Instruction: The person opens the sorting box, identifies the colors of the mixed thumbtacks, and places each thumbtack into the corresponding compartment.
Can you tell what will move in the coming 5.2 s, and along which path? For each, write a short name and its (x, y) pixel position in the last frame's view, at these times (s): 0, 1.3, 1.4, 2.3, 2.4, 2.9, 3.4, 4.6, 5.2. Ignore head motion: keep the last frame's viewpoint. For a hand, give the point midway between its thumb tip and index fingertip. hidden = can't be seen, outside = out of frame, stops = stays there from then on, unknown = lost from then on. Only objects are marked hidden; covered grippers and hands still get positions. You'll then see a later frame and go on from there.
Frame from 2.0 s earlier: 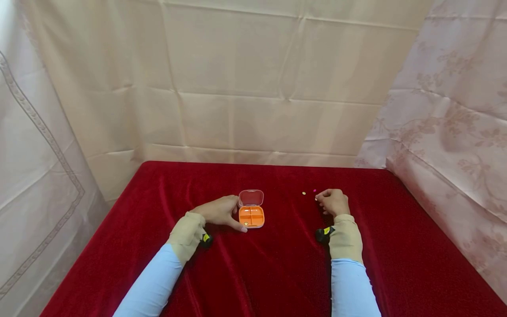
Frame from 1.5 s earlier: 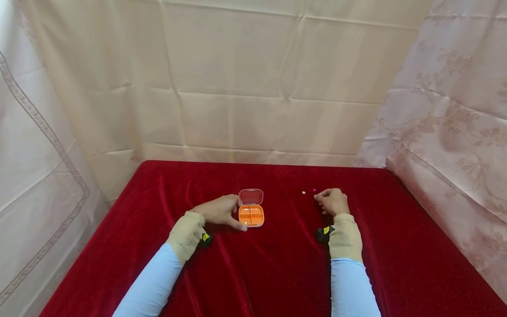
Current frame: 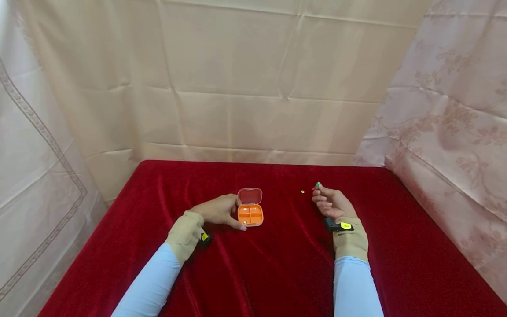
green thumbtack: (318, 185) (307, 183) (306, 183) (297, 184) (297, 184) (293, 185) (289, 187) (281, 190) (276, 191)
right hand: (319, 186) (308, 185) (306, 185) (297, 187) (297, 187) (294, 188) (291, 189) (281, 192) (278, 192)

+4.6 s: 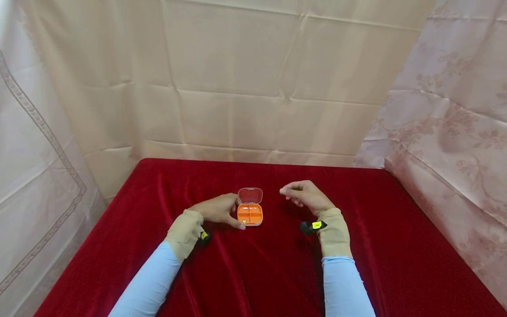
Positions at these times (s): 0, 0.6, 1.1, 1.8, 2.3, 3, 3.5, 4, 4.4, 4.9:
green thumbtack: (281, 190) (277, 191) (274, 191) (271, 193) (267, 194) (262, 197) (258, 199) (255, 200) (254, 201) (251, 202)
right hand: (282, 192) (278, 192) (276, 193) (272, 194) (269, 195) (264, 198) (259, 200) (257, 201) stops

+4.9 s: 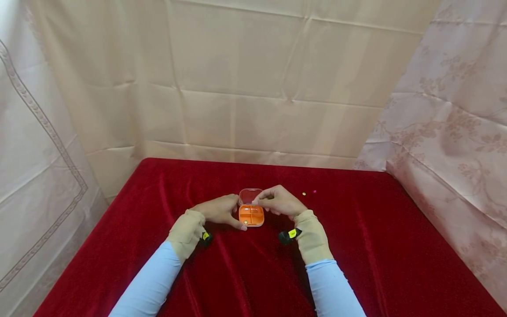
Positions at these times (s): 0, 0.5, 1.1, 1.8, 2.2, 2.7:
green thumbtack: (253, 203) (251, 204) (246, 209) (245, 210) (244, 210) hidden
right hand: (256, 204) (253, 206) (246, 210) stops

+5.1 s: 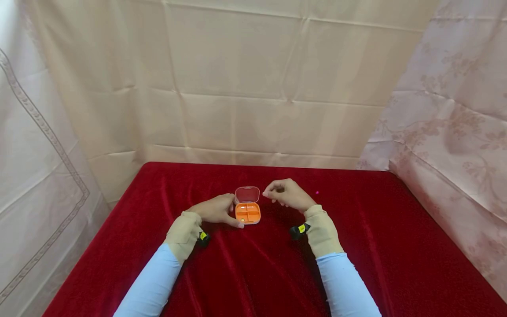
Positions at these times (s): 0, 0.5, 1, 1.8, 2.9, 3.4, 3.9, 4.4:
right hand: (266, 195) (272, 191) (279, 189) (294, 184) (308, 187) (307, 194) stops

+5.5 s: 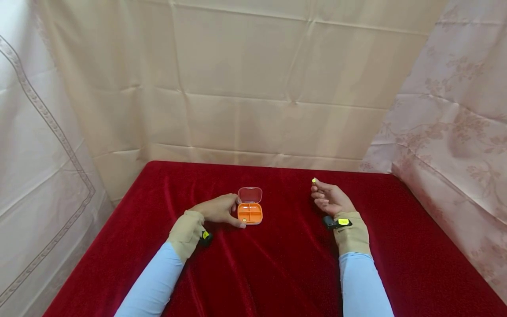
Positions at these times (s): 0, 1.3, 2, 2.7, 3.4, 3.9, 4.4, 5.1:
yellow thumbtack: (314, 180) (305, 185) (299, 187) (295, 189) (290, 188) (287, 188) (286, 189) (281, 190)
right hand: (317, 181) (305, 188) (300, 188) (295, 191) (290, 189) (288, 191) (287, 190) (282, 192)

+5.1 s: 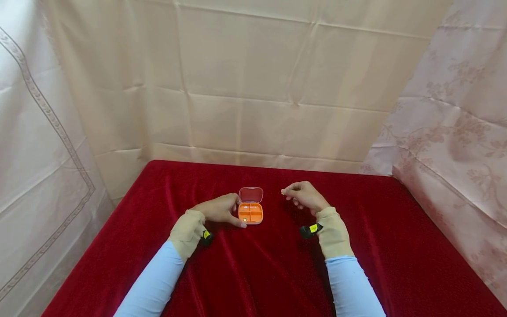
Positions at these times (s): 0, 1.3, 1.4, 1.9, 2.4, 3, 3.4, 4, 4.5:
yellow thumbtack: (283, 191) (274, 196) (274, 196) (271, 197) (267, 198) (264, 200) (261, 202) (257, 204) (256, 206)
right hand: (284, 193) (275, 197) (275, 198) (273, 199) (269, 200) (265, 201) (262, 203) (259, 205) (257, 207)

